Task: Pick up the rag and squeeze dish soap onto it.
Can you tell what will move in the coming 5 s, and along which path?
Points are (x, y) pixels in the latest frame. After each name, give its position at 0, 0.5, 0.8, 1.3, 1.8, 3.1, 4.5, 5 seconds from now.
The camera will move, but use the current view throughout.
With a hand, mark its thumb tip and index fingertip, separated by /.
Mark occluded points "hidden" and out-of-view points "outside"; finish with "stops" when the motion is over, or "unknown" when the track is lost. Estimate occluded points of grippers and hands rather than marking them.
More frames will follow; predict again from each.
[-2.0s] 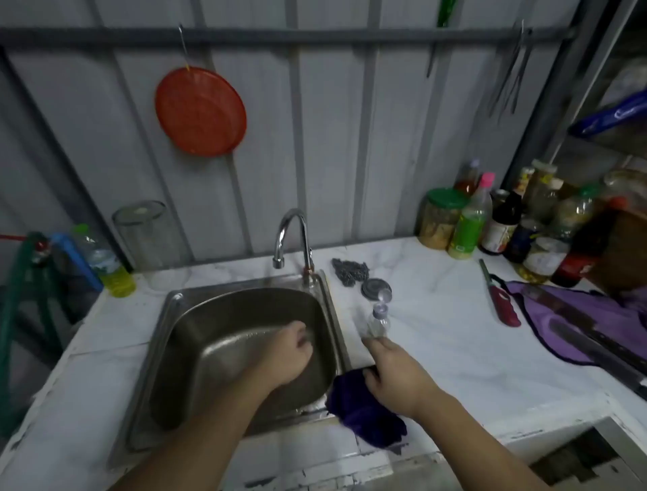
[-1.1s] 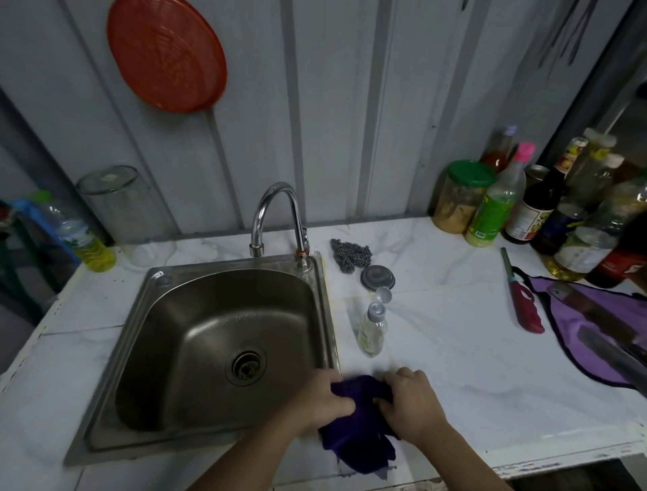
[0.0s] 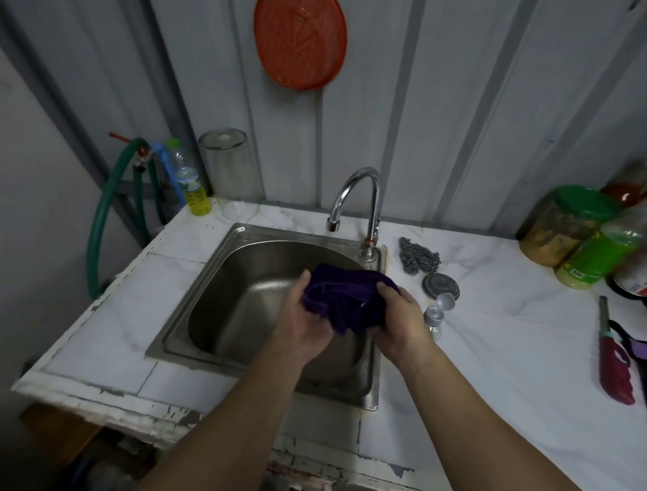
purple rag: (345, 297) (335, 301) (336, 290) (340, 279) (334, 281) (322, 277) stops
small clear flip-cap dish soap bottle: (432, 324) (432, 324) (432, 324) (424, 315) (378, 238) (350, 207) (421, 324) (419, 328)
left hand: (316, 272)/(343, 276) (320, 299)/(324, 284) (325, 288)/(332, 272) (327, 275)/(334, 261) (324, 277)/(332, 264) (312, 273)/(323, 262) (306, 275)/(314, 256) (307, 272)/(315, 254)
right hand: (374, 288)/(370, 281) (358, 291)/(355, 290) (390, 343)/(387, 354) (412, 322)/(426, 324) (389, 250)/(382, 236) (351, 212)/(345, 206) (408, 325)/(420, 327) (386, 302)/(412, 284)

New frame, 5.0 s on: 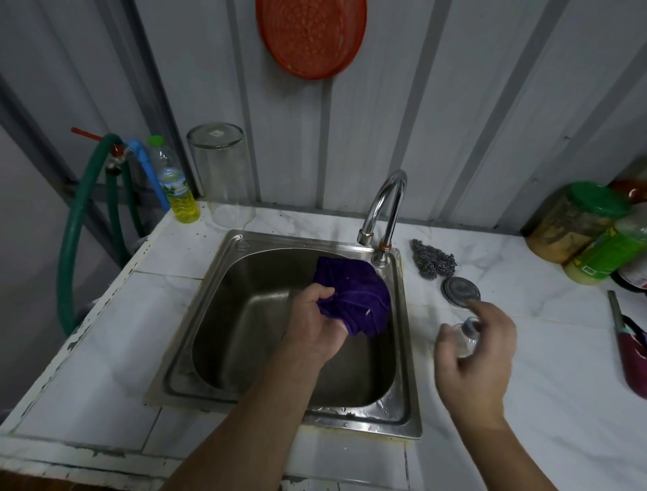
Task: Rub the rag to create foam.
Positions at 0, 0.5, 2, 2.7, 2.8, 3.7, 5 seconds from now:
purple rag: (355, 295) (340, 295) (323, 276) (324, 308) (320, 308) (324, 293) (314, 294)
left hand: (344, 295)/(343, 270) (320, 278)/(332, 279) (314, 268)/(323, 278) (325, 281)/(329, 289) (319, 277)/(325, 289) (310, 255)/(316, 265) (312, 268)/(307, 284)
right hand: (442, 327)/(467, 304) (352, 278)/(354, 271) (311, 261)/(313, 287) (326, 269)/(324, 288) (323, 272)/(320, 293) (337, 279)/(336, 280) (294, 286)/(297, 305)

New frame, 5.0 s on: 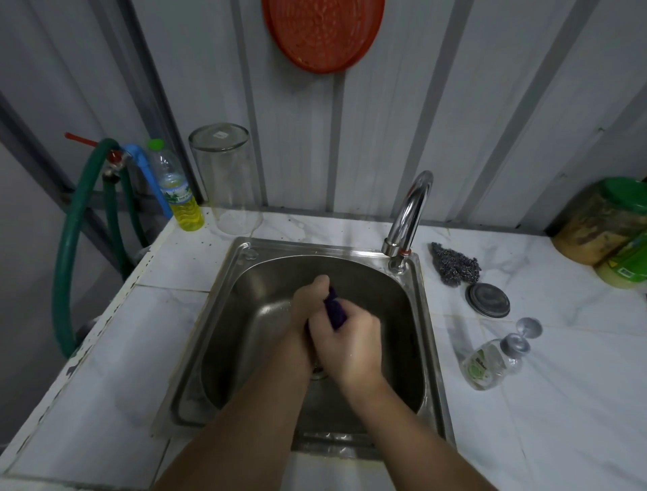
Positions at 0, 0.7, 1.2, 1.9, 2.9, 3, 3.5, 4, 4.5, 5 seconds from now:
purple rag: (335, 312) (346, 330) (342, 304) (335, 319) (348, 339) (352, 337) (346, 326) (337, 318) (339, 319) (349, 306)
left hand: (331, 281)/(326, 299) (334, 285)/(341, 298) (327, 280)/(331, 294) (313, 272)/(334, 293) (339, 288)/(354, 303) (341, 290)/(353, 306) (334, 278)/(346, 294) (331, 279)/(337, 294) (336, 281)/(341, 295) (336, 281)/(338, 293)
right hand: (314, 305)/(317, 325) (347, 286)/(342, 308) (333, 296)/(326, 312) (310, 305)/(324, 326) (362, 272)/(352, 298) (368, 273)/(358, 300) (357, 271)/(350, 300) (348, 276)/(343, 309) (347, 286)/(340, 314) (339, 288)/(334, 314)

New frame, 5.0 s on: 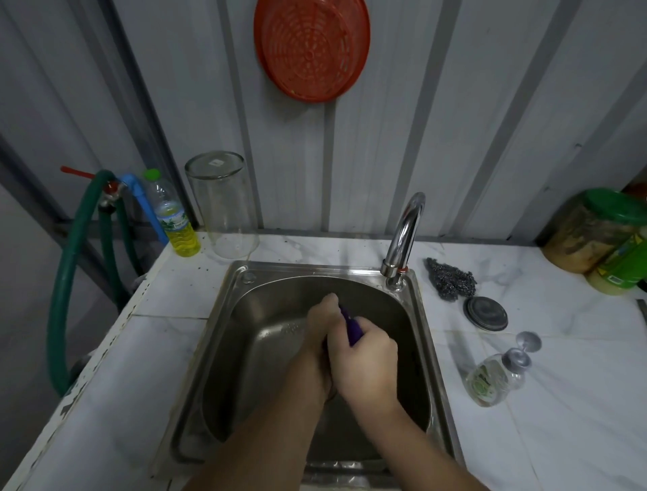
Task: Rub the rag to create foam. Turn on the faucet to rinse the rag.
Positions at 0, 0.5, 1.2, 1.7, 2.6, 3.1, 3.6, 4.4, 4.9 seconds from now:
purple rag: (351, 328) (355, 327) (355, 334) (358, 333) (348, 344) (365, 345) (370, 337) (385, 322) (384, 327)
chrome faucet lever: hidden hidden hidden hidden hidden hidden (417, 269) (415, 250) (415, 256)
left hand: (336, 303)/(339, 316) (342, 296)/(344, 312) (339, 300)/(346, 318) (336, 303)/(344, 315) (341, 303)/(348, 315) (361, 300)/(378, 319) (372, 324)/(369, 323) (380, 297)/(385, 300) (373, 297)/(384, 305)
right hand: (341, 312)/(336, 337) (344, 310)/(343, 339) (340, 324)/(345, 354) (347, 310)/(348, 341) (354, 303)/(353, 330) (384, 286)/(373, 308) (417, 273)/(410, 282) (410, 247)/(404, 249) (418, 253)/(417, 257)

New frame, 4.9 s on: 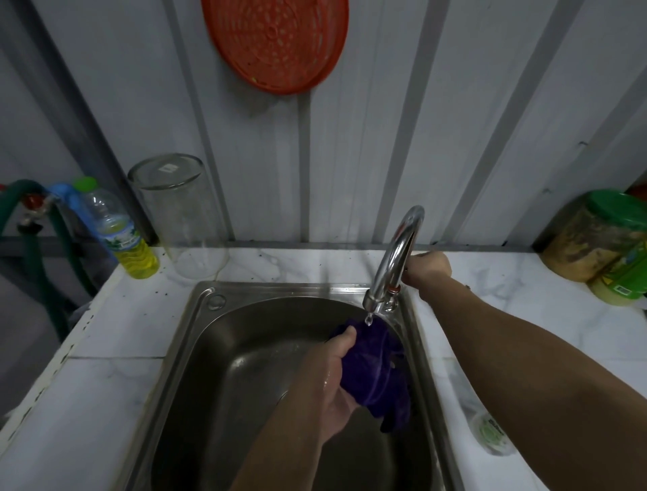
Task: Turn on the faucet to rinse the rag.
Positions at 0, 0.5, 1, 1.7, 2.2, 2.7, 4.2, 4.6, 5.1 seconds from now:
purple rag: (375, 372) (364, 373) (351, 353) (345, 359) (353, 348) (358, 366) (358, 335) (357, 336) (354, 345)
left hand: (361, 335)/(375, 341) (353, 334)/(359, 338) (344, 316)/(352, 320) (328, 328)/(348, 341) (342, 315)/(355, 337) (355, 343)/(360, 348) (365, 342)/(342, 326) (334, 303)/(342, 318) (308, 301)/(329, 319)
right hand: (410, 267)/(410, 273) (412, 267)/(410, 265) (416, 281)/(415, 286) (352, 303)/(354, 304) (327, 344)/(340, 333) (359, 326)/(358, 333) (362, 307)/(366, 310) (365, 324)/(373, 315) (360, 329)/(352, 328)

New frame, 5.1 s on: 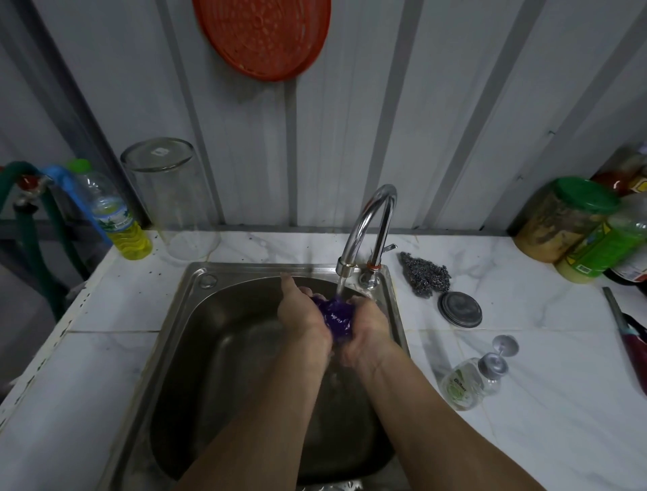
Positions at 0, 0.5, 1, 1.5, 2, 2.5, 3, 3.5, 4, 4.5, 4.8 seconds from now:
purple rag: (337, 316) (340, 309) (336, 310) (342, 333) (340, 319) (336, 319) (335, 308) (336, 324) (352, 290) (351, 301) (328, 313)
left hand: (294, 277)/(313, 292) (325, 282)/(327, 289) (309, 276)/(321, 286) (336, 306)/(345, 307) (325, 275)/(330, 288) (332, 290)/(348, 296) (329, 284)/(340, 299) (321, 282)/(332, 290) (335, 283)/(351, 295) (307, 294)/(337, 332) (344, 290)/(353, 303)
right hand: (342, 301)/(335, 302) (339, 305)/(349, 294) (332, 314)/(337, 302) (344, 291)/(339, 296) (354, 311)/(356, 297) (338, 280)/(335, 294) (312, 306)/(318, 318) (340, 290)/(337, 298) (330, 278)/(333, 295) (362, 260)/(357, 270) (346, 307)/(330, 304)

